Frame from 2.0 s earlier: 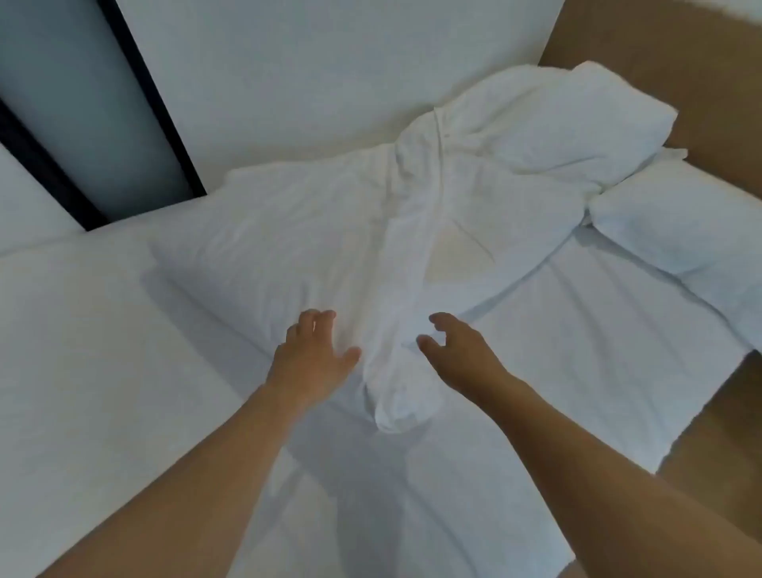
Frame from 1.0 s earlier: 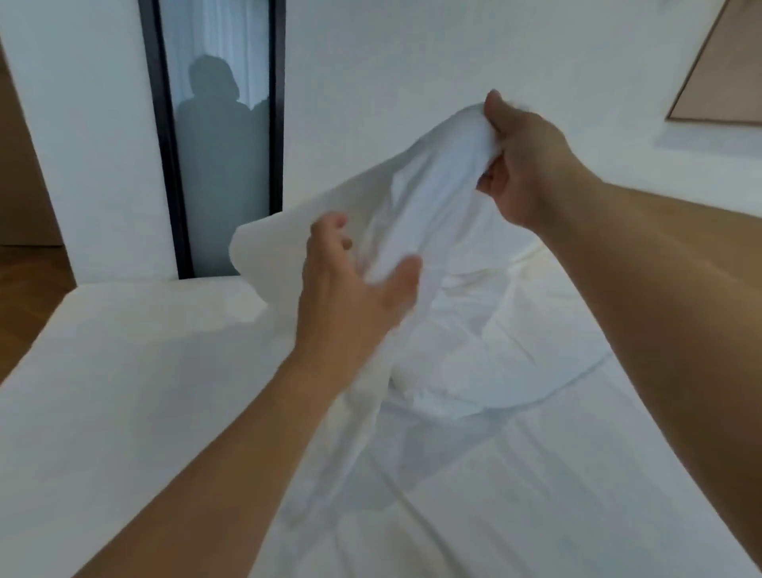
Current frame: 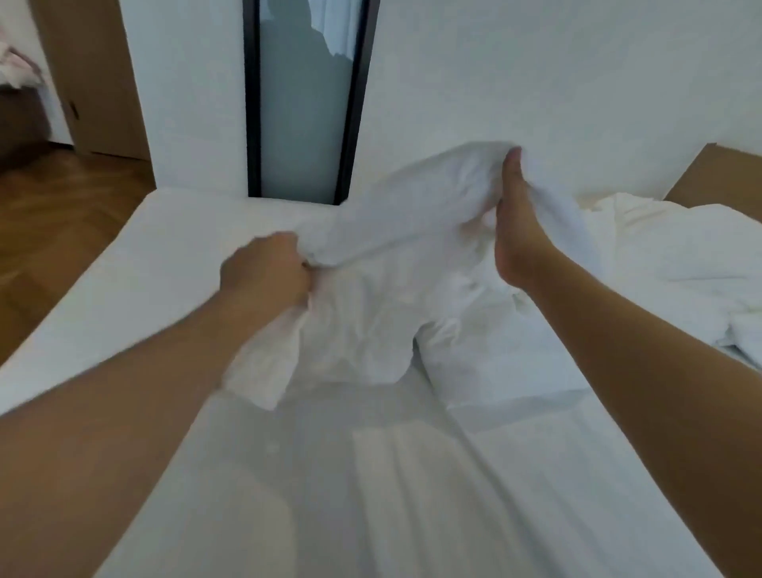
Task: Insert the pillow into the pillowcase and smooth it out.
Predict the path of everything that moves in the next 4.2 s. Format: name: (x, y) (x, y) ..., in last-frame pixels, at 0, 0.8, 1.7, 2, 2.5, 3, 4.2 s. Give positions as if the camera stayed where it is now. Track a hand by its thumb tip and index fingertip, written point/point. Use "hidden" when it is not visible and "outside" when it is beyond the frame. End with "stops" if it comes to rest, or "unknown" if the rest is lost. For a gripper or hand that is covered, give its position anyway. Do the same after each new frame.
white duvet: (435, 280) (357, 283) (341, 205) (325, 230) (327, 234) (350, 219) (370, 233)
left hand: (296, 276)/(295, 265) (312, 260)/(304, 239) (282, 221)/(267, 209) (280, 233)/(270, 221) (276, 225)/(268, 226) (308, 242)/(323, 251) (268, 248)/(275, 252)
right hand: (507, 150)/(484, 164) (360, 238)/(363, 224) (330, 229)/(338, 212) (333, 236)/(341, 214) (333, 235)/(341, 216) (338, 266)/(358, 241) (437, 232)/(446, 209)

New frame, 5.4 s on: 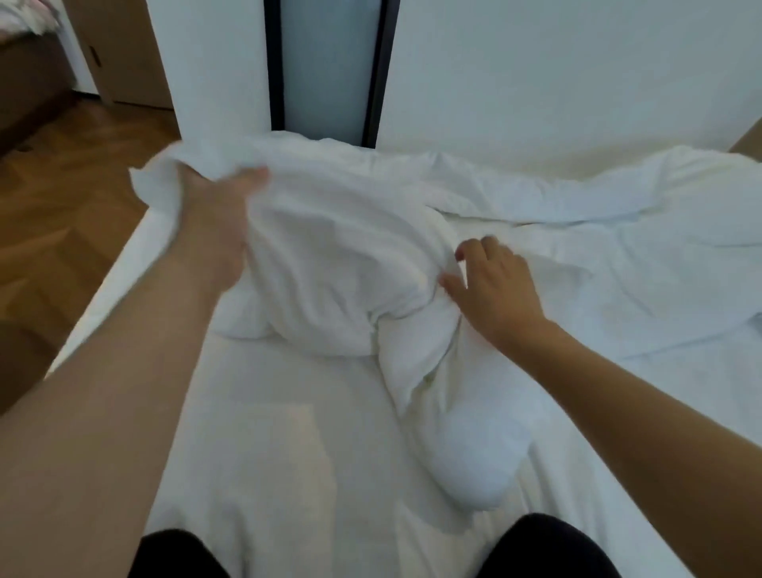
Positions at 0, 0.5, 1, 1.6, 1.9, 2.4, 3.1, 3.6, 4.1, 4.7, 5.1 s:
white duvet: (429, 262) (442, 279) (391, 307) (380, 303) (375, 394) (344, 446) (347, 297) (326, 232) (308, 189) (285, 200) (296, 215)
left hand: (268, 171)/(220, 155) (279, 168)/(265, 174) (288, 436)/(278, 369) (273, 395)/(290, 355) outside/(213, 546) outside (237, 390)/(221, 400) (251, 198)/(233, 176) (269, 166)/(238, 156) (263, 174)/(253, 151) (274, 187)/(267, 171)
right hand: (441, 275)/(461, 255) (472, 365)/(473, 316) (409, 426)/(419, 401) (403, 429)/(399, 390) (468, 548)/(463, 556) outside (350, 335)/(349, 346) (298, 196)/(297, 170) (296, 235)/(294, 205) (298, 237)/(296, 211) (297, 231)/(300, 209)

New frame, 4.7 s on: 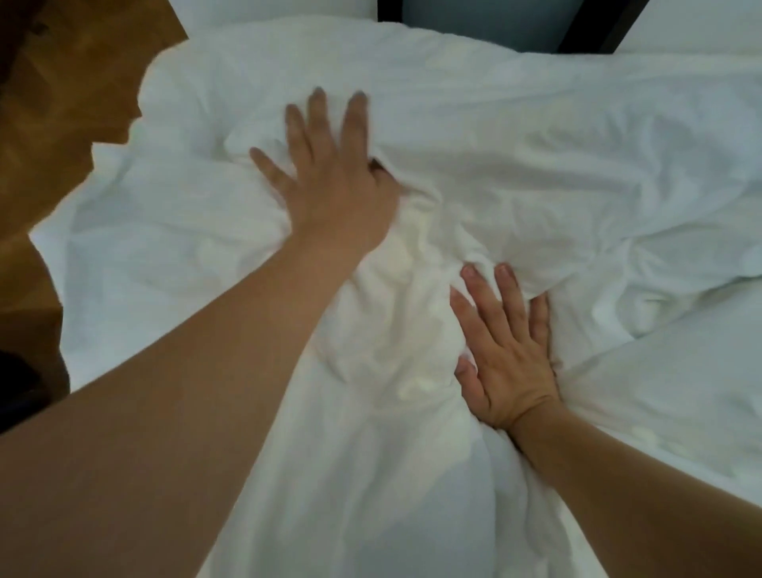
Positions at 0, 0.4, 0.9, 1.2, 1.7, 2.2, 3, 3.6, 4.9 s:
white duvet: (429, 262) (457, 307) outside outside hidden hidden hidden hidden hidden
left hand: (368, 163)/(340, 96) (393, 193)/(373, 140) outside outside unknown
right hand: (455, 349)/(450, 280) (457, 346)/(462, 274) outside/(644, 514) outside outside unknown

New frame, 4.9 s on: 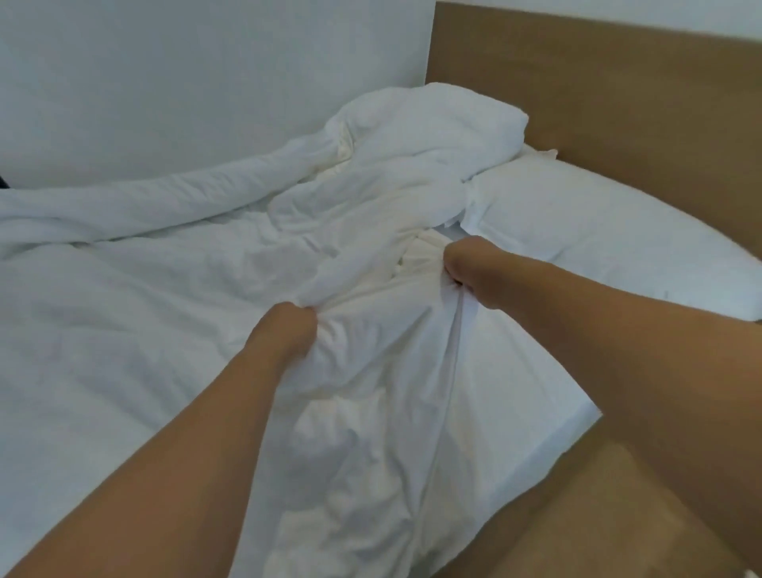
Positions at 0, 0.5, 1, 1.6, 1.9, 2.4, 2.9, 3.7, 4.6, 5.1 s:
white duvet: (262, 298) (288, 450) (369, 287) (436, 283) (449, 326) (420, 265) (407, 226) (549, 256) (512, 206) (545, 197)
left hand: (309, 322)/(301, 324) (426, 433)/(421, 425) (438, 306)/(420, 296) (434, 274)/(417, 267) (564, 410)/(534, 402) (510, 263)/(486, 242) (459, 232)/(427, 223) (576, 356)/(559, 336) (531, 165)/(502, 172) (554, 155)/(550, 163)

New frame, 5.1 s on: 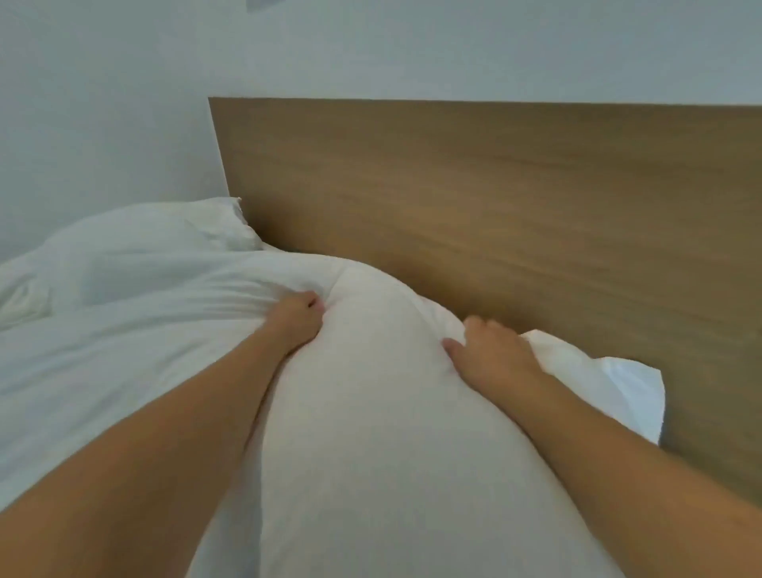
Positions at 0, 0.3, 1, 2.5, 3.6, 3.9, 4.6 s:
white duvet: (292, 381) (281, 440) outside (148, 314) (146, 247) (185, 287) (188, 283)
left hand: (313, 294)/(315, 306) (340, 355)/(336, 354) outside (212, 267)/(181, 271) (160, 163)/(160, 164) (209, 250)/(195, 245) (207, 230)/(200, 222)
right hand: (452, 333)/(468, 332) (470, 365)/(480, 381) (465, 544)/(461, 450) (239, 312)/(254, 309) (180, 222)/(206, 196) (219, 273)/(235, 251) (232, 275)/(246, 261)

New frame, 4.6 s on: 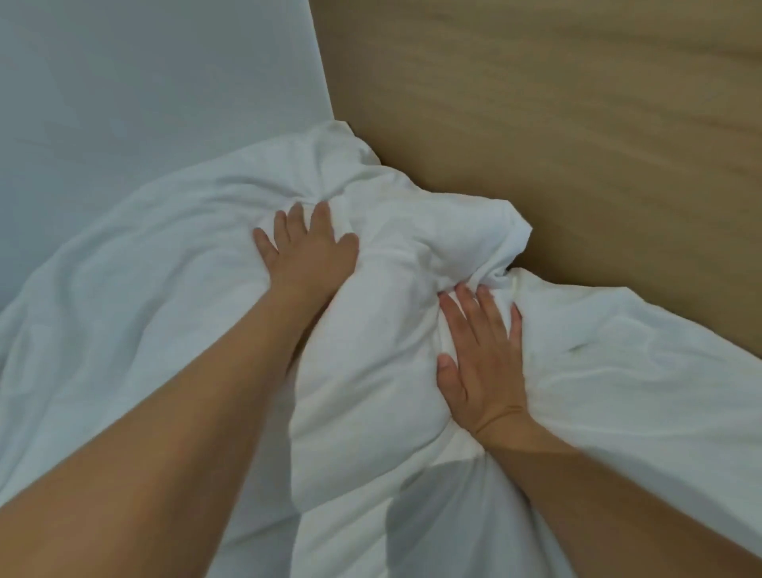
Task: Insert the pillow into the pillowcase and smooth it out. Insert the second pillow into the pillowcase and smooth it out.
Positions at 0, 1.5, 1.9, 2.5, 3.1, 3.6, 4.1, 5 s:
white duvet: (345, 358) outside hidden hidden hidden hidden outside outside
left hand: (350, 231)/(323, 204) outside unknown
right hand: (437, 345)/(442, 295) outside unknown

